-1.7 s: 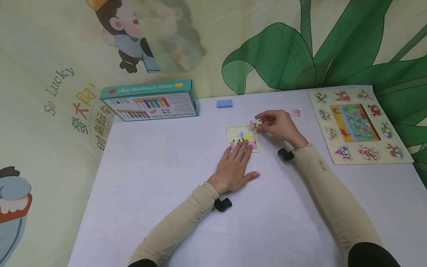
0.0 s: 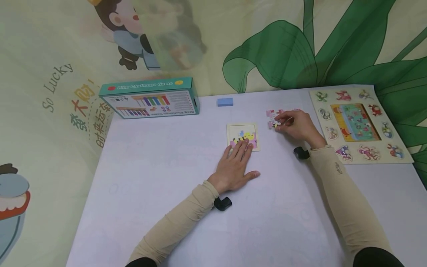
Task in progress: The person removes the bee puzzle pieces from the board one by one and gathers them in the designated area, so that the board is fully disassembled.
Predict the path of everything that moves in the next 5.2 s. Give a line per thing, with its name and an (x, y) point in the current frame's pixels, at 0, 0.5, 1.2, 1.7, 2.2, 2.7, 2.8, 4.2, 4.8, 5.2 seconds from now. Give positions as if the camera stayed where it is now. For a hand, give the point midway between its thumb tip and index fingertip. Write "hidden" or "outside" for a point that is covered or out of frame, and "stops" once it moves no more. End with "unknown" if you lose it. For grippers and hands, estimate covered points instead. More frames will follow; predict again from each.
right hand: (276, 124) (275, 124) (274, 124) (263, 124) (248, 130) (243, 132) (242, 131) (243, 131) (243, 131) (247, 127)

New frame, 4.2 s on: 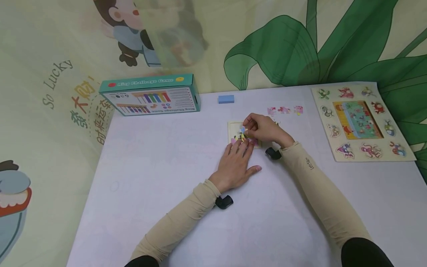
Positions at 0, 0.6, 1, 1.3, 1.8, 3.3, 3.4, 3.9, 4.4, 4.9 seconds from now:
puzzle piece with striped bee body and blue wings: (242, 133) (242, 132) (246, 128) (248, 128) (251, 127) (288, 120) stops
right hand: (244, 129) (244, 128) (248, 125) (250, 125) (253, 127) (291, 117) (292, 117) (292, 119) (291, 120) (287, 118)

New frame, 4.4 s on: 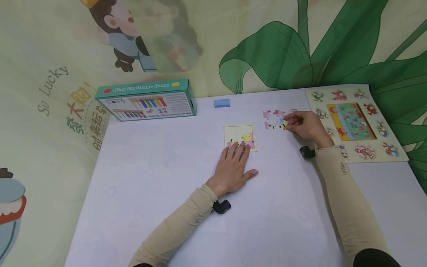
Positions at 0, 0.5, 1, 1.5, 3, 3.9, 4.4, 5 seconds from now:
puzzle piece with yellow bee face: (248, 136) (248, 136) (248, 136) (248, 136) (248, 138) (252, 129) (258, 126) (268, 125)
right hand: (286, 122) (282, 120) (259, 129) (250, 136) (251, 137) (255, 129) (260, 127) (269, 126)

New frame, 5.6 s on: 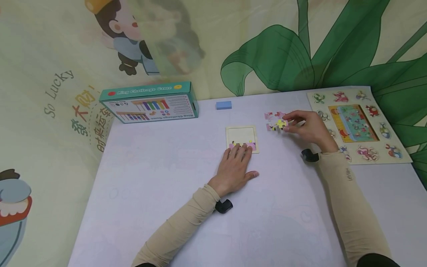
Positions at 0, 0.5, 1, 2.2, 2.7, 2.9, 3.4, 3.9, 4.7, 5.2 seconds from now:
puzzle piece with yellow bee face: (282, 124) (289, 122) (297, 122) (297, 125) stops
right hand: (283, 123) (291, 122) (300, 121) (299, 125) (298, 123) (290, 120) (250, 130) (235, 138) (233, 143) (232, 144)

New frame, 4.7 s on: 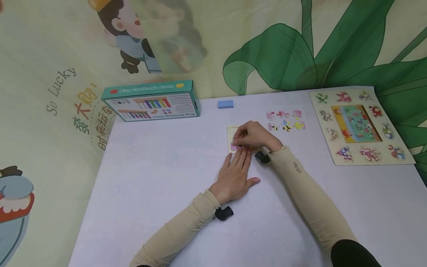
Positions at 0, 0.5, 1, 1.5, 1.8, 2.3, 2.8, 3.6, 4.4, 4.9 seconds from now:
pink corner puzzle piece: (234, 146) (235, 146) (235, 145) (238, 136) (246, 131) (256, 124) (264, 126) (274, 135) (275, 139) (275, 139)
right hand: (234, 142) (234, 143) (234, 141) (237, 133) (244, 127) (255, 123) (264, 126) (276, 136) (276, 141) (276, 141)

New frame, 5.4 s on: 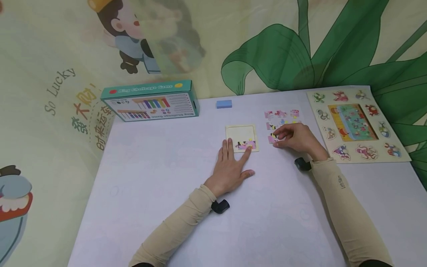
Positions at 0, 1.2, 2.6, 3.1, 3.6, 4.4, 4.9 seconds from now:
pink edge puzzle piece with bee legs: (242, 145) (242, 146) (242, 145) (244, 140) (251, 137) (265, 135) (279, 133)
right hand: (274, 140) (243, 143) (244, 144) (246, 137) (252, 137) (266, 135) (280, 131)

